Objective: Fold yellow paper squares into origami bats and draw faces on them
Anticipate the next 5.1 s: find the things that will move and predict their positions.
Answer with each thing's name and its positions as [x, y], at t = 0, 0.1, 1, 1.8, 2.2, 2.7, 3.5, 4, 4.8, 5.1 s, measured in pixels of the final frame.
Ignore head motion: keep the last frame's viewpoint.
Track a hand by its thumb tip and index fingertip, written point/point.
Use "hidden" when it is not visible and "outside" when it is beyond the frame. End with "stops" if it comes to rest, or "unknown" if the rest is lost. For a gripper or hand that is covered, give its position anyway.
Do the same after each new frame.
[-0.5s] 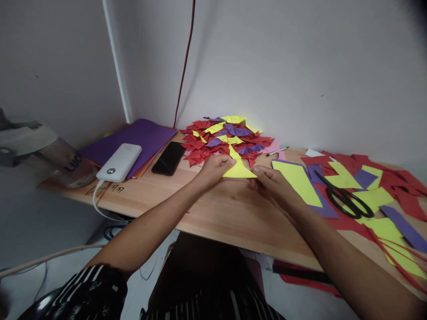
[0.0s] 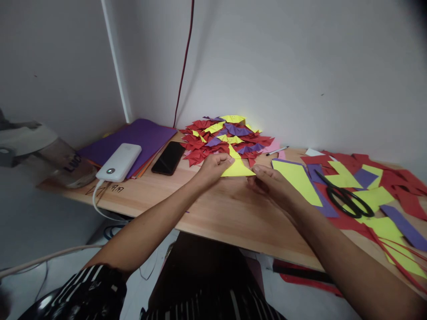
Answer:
yellow folded origami paper: [238, 170] [237, 169] [247, 181] [241, 174] [238, 172] [233, 169] [237, 169] stops
left hand: [237, 159]/[229, 169] [236, 159]/[228, 169] [247, 171]/[242, 178] [236, 176]/[244, 165] [240, 177]/[242, 169] [236, 171]/[239, 166] [238, 172]/[243, 169] [240, 172]/[246, 168] [244, 175]/[246, 171] [244, 174]/[246, 169]
right hand: [253, 167]/[254, 182] [253, 167]/[254, 181] [249, 184]/[250, 184] [249, 172]/[255, 182] [248, 173]/[246, 167] [244, 178]/[239, 175] [247, 173]/[249, 177] [248, 172]/[252, 178] [247, 173]/[251, 179] [246, 171]/[251, 171]

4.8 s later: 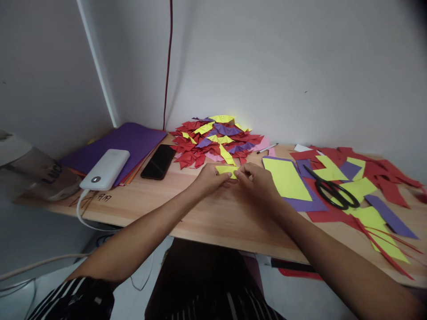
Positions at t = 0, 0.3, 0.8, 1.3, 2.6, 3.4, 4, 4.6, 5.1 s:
yellow folded origami paper: [229, 171] [230, 171] [231, 174] [229, 185] [232, 184] [233, 196] [232, 205] [234, 212] [234, 213]
left hand: [235, 175]/[237, 171] [234, 174]/[237, 169] [236, 177]/[238, 171] [223, 172]/[225, 172] [229, 204]/[233, 197] [226, 219]/[232, 210] [221, 233]/[232, 218] [225, 241]/[228, 222] [226, 241]/[228, 221]
right hand: [238, 173]/[241, 179] [237, 171]/[241, 171] [239, 170]/[240, 174] [236, 180]/[238, 184] [233, 200]/[224, 190] [248, 222]/[244, 204] [242, 240]/[239, 214] [235, 255]/[236, 225] [243, 257]/[240, 227]

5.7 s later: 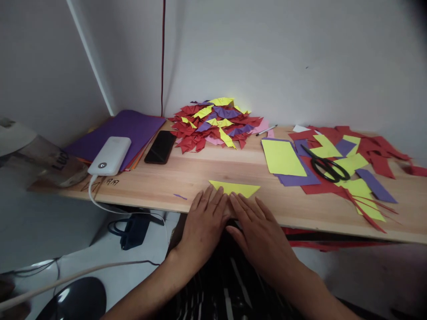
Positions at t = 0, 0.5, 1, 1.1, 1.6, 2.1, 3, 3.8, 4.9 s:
left hand: [226, 215]/[228, 196] [195, 196]/[199, 178] [230, 216]/[232, 198] [230, 216]/[233, 198] [229, 216]/[233, 200] [226, 216]/[233, 199] [228, 198]/[226, 192] [228, 198]/[229, 202] [228, 207]/[232, 206]
right hand: [230, 224]/[229, 199] [237, 224]/[236, 199] [230, 223]/[230, 195] [228, 223]/[228, 196] [246, 221]/[244, 198] [233, 221]/[229, 197] [235, 195]/[237, 191] [238, 201]/[238, 204] [237, 202]/[238, 206]

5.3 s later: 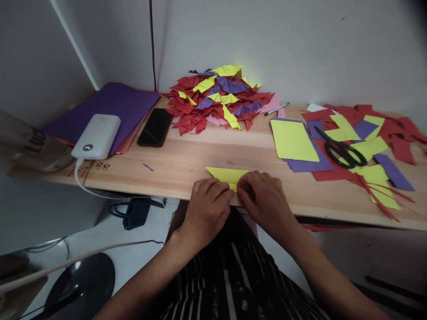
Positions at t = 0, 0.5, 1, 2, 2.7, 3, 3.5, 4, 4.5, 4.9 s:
left hand: [227, 199]/[236, 194] [226, 201]/[236, 193] [232, 193]/[234, 190] [228, 185]/[230, 183] [223, 186]/[229, 178] [222, 191]/[229, 177] [223, 192]/[228, 176] [223, 196]/[229, 177] [219, 197]/[228, 181] [220, 196]/[230, 177]
right hand: [241, 188]/[241, 190] [245, 208]/[235, 190] [246, 196]/[238, 194] [239, 178]/[240, 186] [236, 173]/[240, 180] [236, 174]/[238, 180] [236, 173]/[238, 181] [244, 173]/[235, 171] [221, 202]/[221, 176] [236, 205]/[235, 178]

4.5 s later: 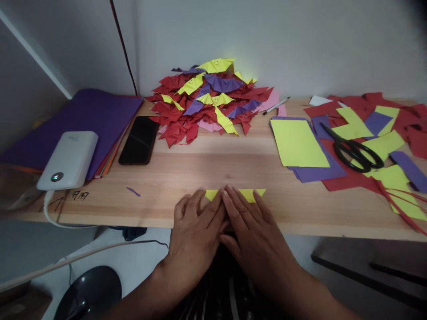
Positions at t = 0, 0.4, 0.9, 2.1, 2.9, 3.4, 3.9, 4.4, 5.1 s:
yellow folded origami paper: [234, 195] [231, 195] [238, 199] [244, 201] [267, 213] [248, 137] [244, 144] [244, 148] [254, 140]
left hand: [219, 221]/[228, 201] [219, 220]/[230, 198] [242, 238]/[243, 208] [243, 236]/[246, 207] [232, 236]/[245, 235] [246, 125]/[241, 133] [242, 139]/[241, 144] [241, 141]/[239, 149] [247, 133]/[252, 134]
right hand: [221, 229]/[219, 197] [239, 229]/[236, 199] [254, 231]/[248, 203] [260, 242]/[258, 210] [250, 232]/[234, 224] [252, 128]/[268, 143] [251, 140]/[258, 153] [249, 145]/[259, 158] [275, 118]/[251, 143]

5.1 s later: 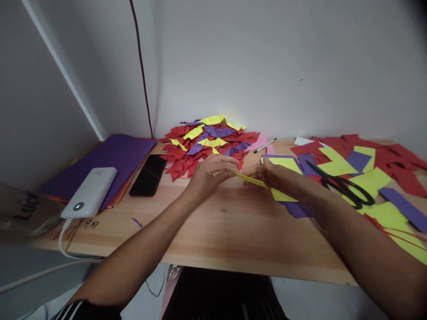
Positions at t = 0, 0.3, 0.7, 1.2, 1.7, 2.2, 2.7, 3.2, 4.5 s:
yellow folded origami paper: [244, 178] [241, 176] [240, 184] [240, 186] [238, 186] [238, 187] [239, 178] [238, 176] [239, 173]
left hand: [236, 173]/[241, 174] [229, 169]/[245, 169] [237, 182]/[236, 183] [236, 181]/[238, 184] [238, 189]/[240, 189] [235, 188]/[231, 193] [232, 180]/[231, 184] [232, 179]/[234, 183] [238, 180]/[238, 175]
right hand: [260, 160]/[244, 180] [248, 175]/[256, 185] [244, 181]/[250, 189] [245, 179]/[252, 187] [242, 190]/[245, 194] [246, 188]/[257, 197] [252, 173]/[252, 173] [249, 177]/[250, 178] [249, 174]/[249, 181]

